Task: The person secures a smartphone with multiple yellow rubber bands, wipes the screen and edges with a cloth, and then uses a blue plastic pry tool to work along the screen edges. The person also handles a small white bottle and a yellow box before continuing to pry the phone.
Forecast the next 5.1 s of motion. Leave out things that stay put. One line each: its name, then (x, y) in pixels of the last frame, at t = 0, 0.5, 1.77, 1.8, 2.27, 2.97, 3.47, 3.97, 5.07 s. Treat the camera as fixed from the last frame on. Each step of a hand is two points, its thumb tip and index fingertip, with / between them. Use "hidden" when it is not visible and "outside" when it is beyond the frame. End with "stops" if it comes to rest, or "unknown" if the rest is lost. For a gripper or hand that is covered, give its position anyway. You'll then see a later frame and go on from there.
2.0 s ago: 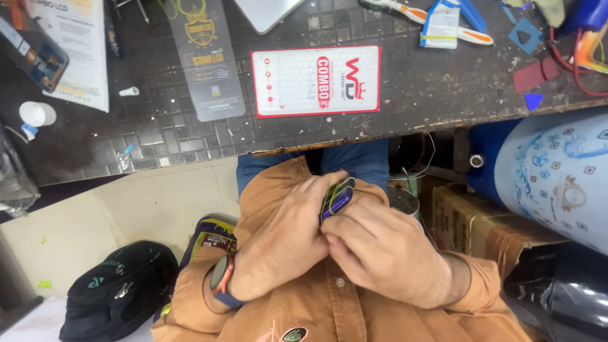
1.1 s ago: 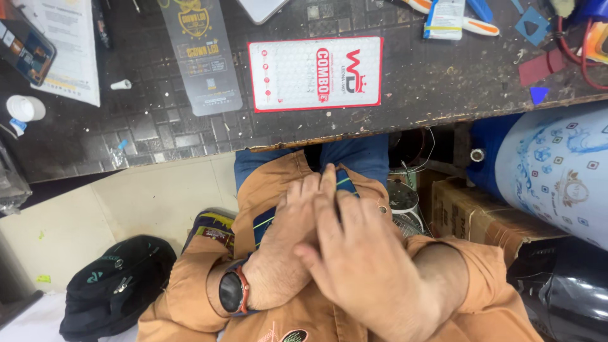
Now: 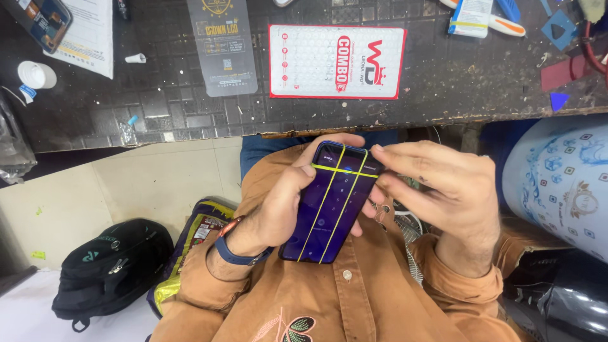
blue smartphone: (330, 202) (328, 206) (333, 202) (333, 197) (323, 184) (306, 170) (311, 201) (301, 202) (356, 239)
yellow rubber band: (346, 171) (347, 173) (315, 245) (314, 240) (312, 230) (303, 219) (294, 243) (290, 247) hidden
yellow rubber band: hidden hidden hidden hidden hidden hidden (392, 119) (339, 177) (379, 217)
left hand: (312, 164)/(360, 145) (310, 161)/(371, 158) (307, 190)/(374, 187) (300, 181)/(376, 182) (282, 143)/(366, 141) (242, 125)/(324, 79) (265, 155)/(336, 160) (255, 163)/(334, 169) (334, 247)/(370, 194)
right hand: (383, 176)/(380, 149) (378, 175)/(381, 154) (345, 150)/(332, 148) (342, 130)/(325, 129) unknown

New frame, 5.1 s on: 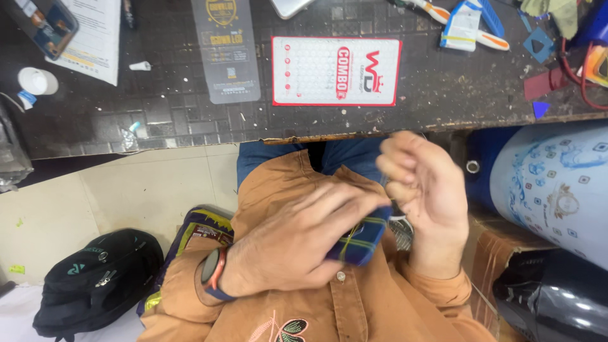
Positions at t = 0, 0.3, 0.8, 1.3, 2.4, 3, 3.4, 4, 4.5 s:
blue smartphone: (359, 237) (344, 200) (364, 241) (341, 186) (327, 216) (343, 224) (321, 178) (275, 138) (311, 143)
yellow rubber band: hidden hidden hidden hidden (298, 262) (312, 272) (337, 237) (350, 178) (356, 179)
yellow rubber band: (378, 217) (342, 198) (384, 222) (338, 181) (347, 188) (359, 197) (309, 138) (211, 116) (281, 128)
left hand: (338, 246)/(371, 194) (337, 219)/(352, 173) (346, 254)/(386, 201) (345, 217)/(344, 167) (314, 174)/(369, 194) (345, 203)/(379, 211) (280, 159)/(345, 129) (198, 156)/(243, 82) (307, 146)/(306, 98)
right hand: (414, 147)/(393, 151) (354, 230)/(349, 216) (424, 146)/(405, 168) (349, 218)/(337, 190) (380, 192)/(382, 173) (366, 165)/(364, 173) (423, 136)/(415, 125) (321, 215)/(362, 198) (327, 192)/(347, 116)

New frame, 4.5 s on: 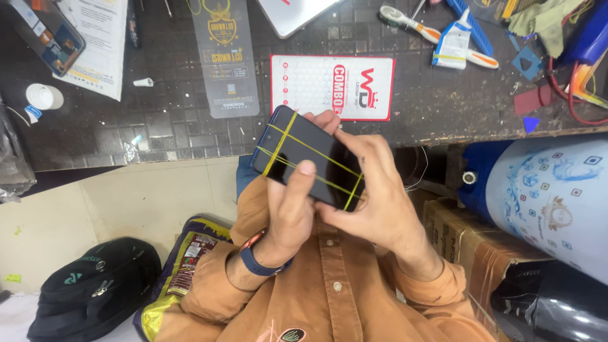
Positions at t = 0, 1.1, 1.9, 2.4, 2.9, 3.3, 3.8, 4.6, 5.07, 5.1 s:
blue smartphone: (309, 159) (339, 88) (339, 88) (339, 88) (355, 93) (352, 82) (339, 120) (339, 133) (348, 145) (351, 148)
green cloth: (546, 23) (546, 23) (550, 7) (583, 53) (509, 136) (487, 128) (400, 169) (373, 220) stops
yellow rubber band: (353, 193) (383, 94) (383, 94) (383, 94) (385, 95) (375, 74) (343, 59) (342, 81) (353, 96) (356, 99)
yellow rubber band: (280, 143) (296, 83) (296, 83) (296, 83) (309, 121) (320, 152) (333, 190) (339, 210) (340, 218) (342, 220)
left hand: (305, 161)/(304, 114) (345, 181)/(353, 134) (242, 123)/(222, 90) (243, 140)/(214, 114) (341, 123)/(350, 54) (345, 116)/(327, 51) (346, 107)/(344, 83) (359, 134)/(346, 95) (364, 144)/(355, 105) (367, 147)/(356, 108)
right hand: (325, 205)/(345, 132) (363, 198)/(338, 127) (529, 34)/outside outside/(604, 25) (546, 127)/(532, 124) (496, 116)/(494, 118) (391, 184)/(409, 174) (386, 210)/(380, 200) (381, 208)/(377, 206) (381, 208)/(380, 203)

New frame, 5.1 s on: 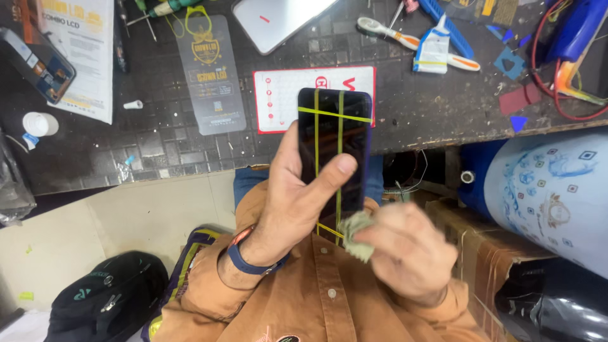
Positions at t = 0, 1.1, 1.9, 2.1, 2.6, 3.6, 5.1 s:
blue smartphone: (333, 161) (322, 165) (336, 178) (333, 176) (335, 169) (335, 167) (324, 165)
green cloth: (357, 235) (454, 192) (346, 163) (344, 175) (348, 187) (345, 173) (380, 221)
yellow rubber band: (334, 115) (308, 118) (334, 144) (331, 140) (335, 142) (333, 129) (319, 128)
yellow rubber band: (331, 231) (342, 230) (337, 255) (338, 250) (338, 245) (340, 237) (335, 243)
left hand: (349, 160)/(339, 121) (316, 156)/(350, 132) (310, 164)/(350, 136) (313, 159)/(345, 133) (318, 159)/(337, 127) (320, 146)/(347, 126) (300, 154)/(326, 116)
right hand: (369, 216)/(365, 212) (464, 207)/(461, 185) (337, 170)/(348, 171) (335, 177)/(348, 176) (346, 177)/(351, 177) (343, 170)/(349, 171) (354, 219)/(384, 209)

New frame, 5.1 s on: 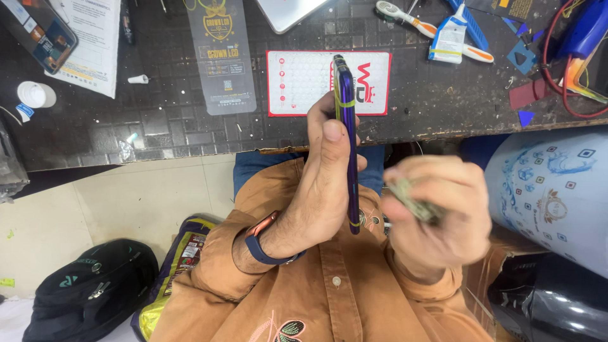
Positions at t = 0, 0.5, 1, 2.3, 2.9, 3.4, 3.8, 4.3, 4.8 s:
blue smartphone: (349, 143) (348, 143) (342, 138) (334, 132) (319, 128) (323, 127) (324, 129) (312, 115) (322, 118)
green cloth: (410, 199) (362, 147) (354, 165) (349, 174) (345, 197) (346, 188) (348, 180) (343, 201) (345, 171)
yellow rubber band: (346, 104) (346, 105) (339, 102) (325, 83) (307, 76) (311, 79) (312, 75) (297, 66) (309, 60)
yellow rubber band: (354, 224) (351, 221) (346, 215) (348, 215) (344, 212) (341, 209) (344, 211) (343, 206) (341, 201)
left hand: (327, 129)/(345, 96) (331, 129)/(336, 93) (324, 124)/(330, 90) (304, 117)/(337, 82) (289, 114)/(326, 79) (290, 112)/(321, 75) (288, 110)/(327, 75) (279, 106)/(315, 70) (282, 95)/(327, 64)
right hand: (382, 197)/(415, 187) (364, 151)/(361, 147) (359, 156)/(355, 154) (355, 178)/(356, 177) (353, 201)/(346, 193) (357, 195)/(351, 190) (355, 194)/(350, 189) (349, 200)/(340, 189) (351, 186)/(349, 178)

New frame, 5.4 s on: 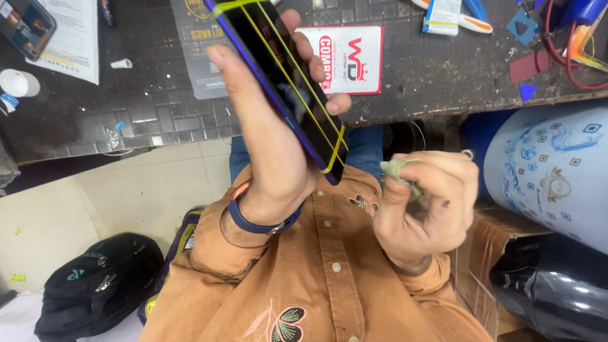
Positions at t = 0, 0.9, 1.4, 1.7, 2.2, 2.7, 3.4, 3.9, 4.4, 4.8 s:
blue smartphone: (283, 84) (253, 123) (257, 119) (252, 116) (294, 130) (310, 133) (302, 135) (275, 153) (307, 161) (335, 165)
green cloth: (399, 175) outside stops
yellow rubber band: (236, 5) (228, 78) (241, 80) (235, 78) (288, 88) (307, 92) (298, 91) (279, 118) (316, 122) hidden
yellow rubber band: (334, 150) (286, 171) (284, 168) (283, 165) (297, 187) (310, 191) (306, 194) (259, 202) (288, 213) hidden
yellow rubber band: hidden hidden hidden hidden hidden (355, 108) (345, 116) (411, 99) (320, 162) (364, 142)
left hand: (203, 53)/(296, 25) (195, 114)/(270, 70) (206, 120)/(289, 87) (198, 117)/(287, 89) (227, 105)/(334, 96) (247, 108)/(348, 104) (243, 108)/(342, 105) (218, 129)/(307, 131) (260, 134)/(337, 155) (307, 206)/(355, 159)
right hand: (389, 162)/(405, 163) outside unknown

